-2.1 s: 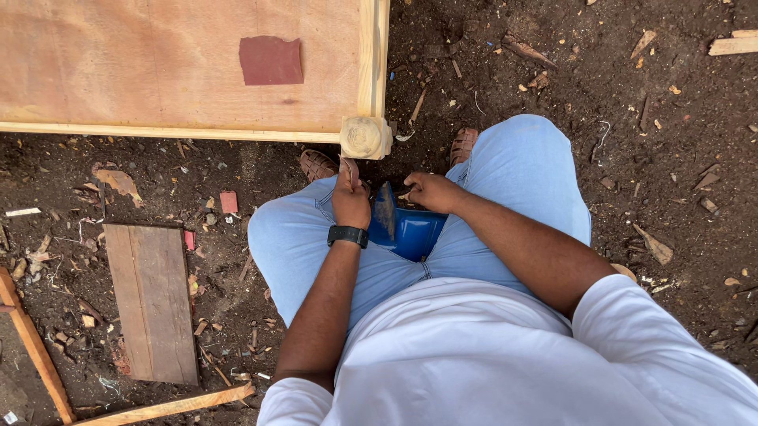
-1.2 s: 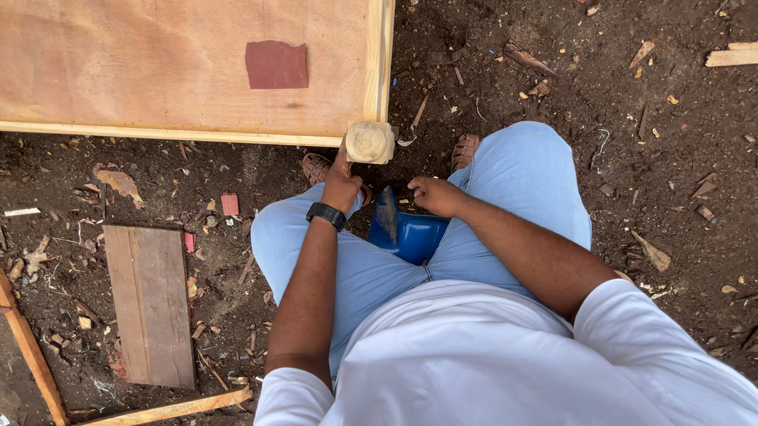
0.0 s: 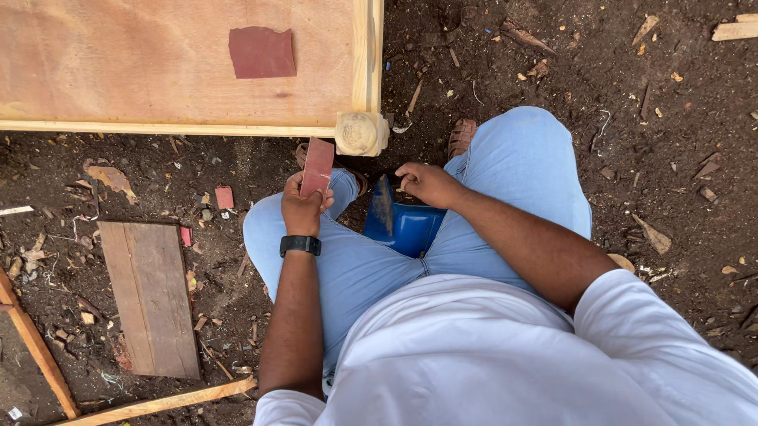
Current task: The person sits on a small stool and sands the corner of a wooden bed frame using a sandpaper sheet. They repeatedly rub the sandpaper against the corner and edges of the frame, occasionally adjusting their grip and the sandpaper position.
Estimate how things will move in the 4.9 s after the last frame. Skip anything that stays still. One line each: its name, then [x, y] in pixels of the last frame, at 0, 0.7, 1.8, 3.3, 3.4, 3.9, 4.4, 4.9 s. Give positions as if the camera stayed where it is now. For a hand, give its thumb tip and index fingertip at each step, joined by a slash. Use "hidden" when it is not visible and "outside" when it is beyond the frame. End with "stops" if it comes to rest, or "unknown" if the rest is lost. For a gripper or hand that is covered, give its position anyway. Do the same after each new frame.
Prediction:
red sandpaper-covered wooden sanding block: [316, 168] [337, 156] [339, 161] [348, 158] [339, 159] [338, 162] [342, 162] [346, 176]
left hand: [320, 188]/[312, 174] [342, 159]/[331, 147] [348, 180]/[337, 146] [353, 167]/[352, 143] [347, 165]/[349, 155] [344, 170]/[348, 157] [350, 165]/[352, 153] [346, 171]/[349, 150]

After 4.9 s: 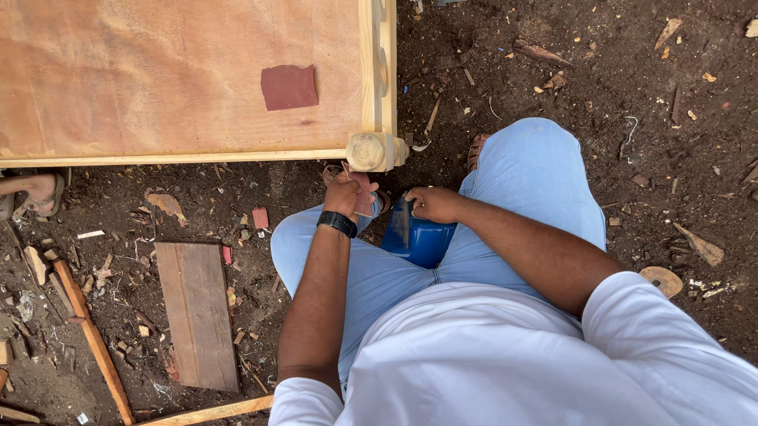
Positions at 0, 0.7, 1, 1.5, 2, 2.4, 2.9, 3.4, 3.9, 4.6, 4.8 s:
red sandpaper-covered wooden sanding block: [360, 192] [365, 179] [357, 177] [327, 173] [350, 179] [412, 159] [384, 184] [384, 158] [379, 141] [381, 133] [387, 139]
left hand: [359, 187]/[363, 168] [360, 181]/[353, 157] [353, 179]/[345, 161] [347, 186]/[330, 161] [351, 182]/[343, 169] [337, 179]/[327, 163] [338, 176]/[338, 170] [341, 178]/[342, 172] [343, 180]/[344, 175] stops
right hand: [415, 211]/[409, 198] [419, 208]/[414, 195] [417, 209]/[413, 195] [423, 208]/[417, 195] [404, 192]/[396, 182] [411, 161]/[409, 157] [387, 191]/[384, 154] [389, 185]/[383, 144] [389, 166]/[379, 129] [384, 147]/[372, 121] [391, 140]/[388, 130]

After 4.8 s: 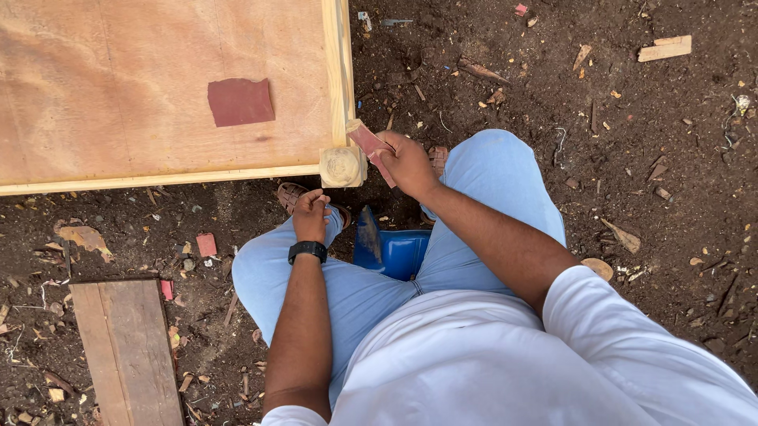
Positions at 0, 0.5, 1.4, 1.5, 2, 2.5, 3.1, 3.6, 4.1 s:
red sandpaper-covered wooden sanding block: [373, 151] [364, 147] [363, 147] [368, 152] [378, 161] [399, 158] [382, 157] [400, 149] [378, 187]
left hand: [322, 197]/[321, 192] [323, 198]/[323, 193] [328, 197]/[329, 191] [328, 197]/[329, 193] [328, 197]/[328, 192] [327, 196]/[327, 190] [327, 195]/[327, 191] [330, 194]/[332, 192] [362, 191]/[368, 200]
right hand: [378, 152]/[374, 143] [351, 145]/[359, 138] [360, 146]/[369, 139] [361, 147]/[368, 141] [366, 153]/[371, 144] [391, 155]/[396, 149] [370, 153]/[376, 146] [391, 134]/[391, 130] [383, 171]/[382, 177]

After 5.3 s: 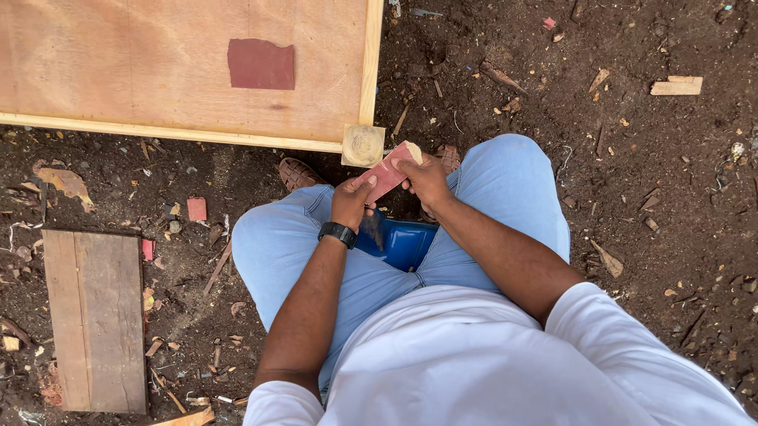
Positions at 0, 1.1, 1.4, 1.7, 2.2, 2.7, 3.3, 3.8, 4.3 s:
red sandpaper-covered wooden sanding block: [386, 173] [390, 169] [368, 174] [395, 171] [333, 183] [330, 169] [326, 172] [314, 165] [325, 179]
left hand: [374, 177]/[377, 183] [375, 175]/[378, 180] [355, 174]/[357, 176] [383, 188]/[382, 189] [339, 178]/[336, 174] [334, 158]/[335, 155] [321, 154]/[318, 155] [317, 156]/[311, 154] [322, 162]/[317, 159]
right hand: [396, 161]/[398, 164] [401, 159]/[401, 163] [380, 168]/[381, 172] [411, 163]/[410, 169] [360, 199]/[358, 209] [366, 220]/[364, 218] [366, 225]/[367, 218] [365, 227]/[365, 218] [361, 227]/[361, 216]

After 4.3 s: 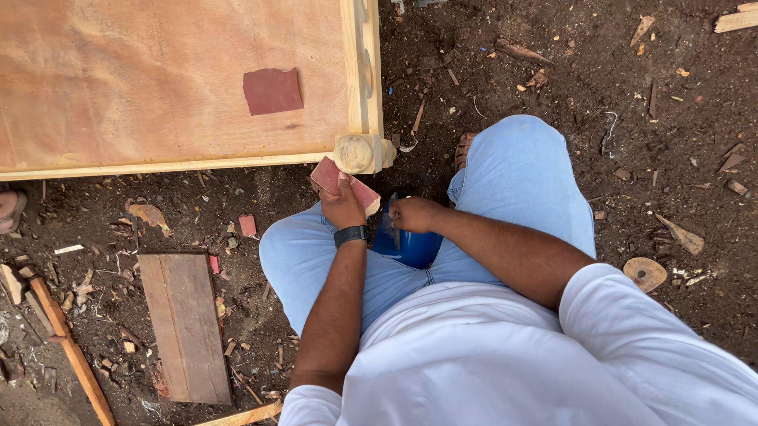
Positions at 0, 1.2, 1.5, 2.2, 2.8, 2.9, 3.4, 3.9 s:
red sandpaper-covered wooden sanding block: [345, 186] [335, 189] [333, 185] [337, 187] [316, 170] [330, 183] [332, 183] [335, 189]
left hand: [339, 171]/[336, 169] [334, 179]/[332, 175] [328, 172]/[328, 166] [331, 171]/[329, 167] [318, 159]/[319, 161] [329, 170]/[325, 168] stops

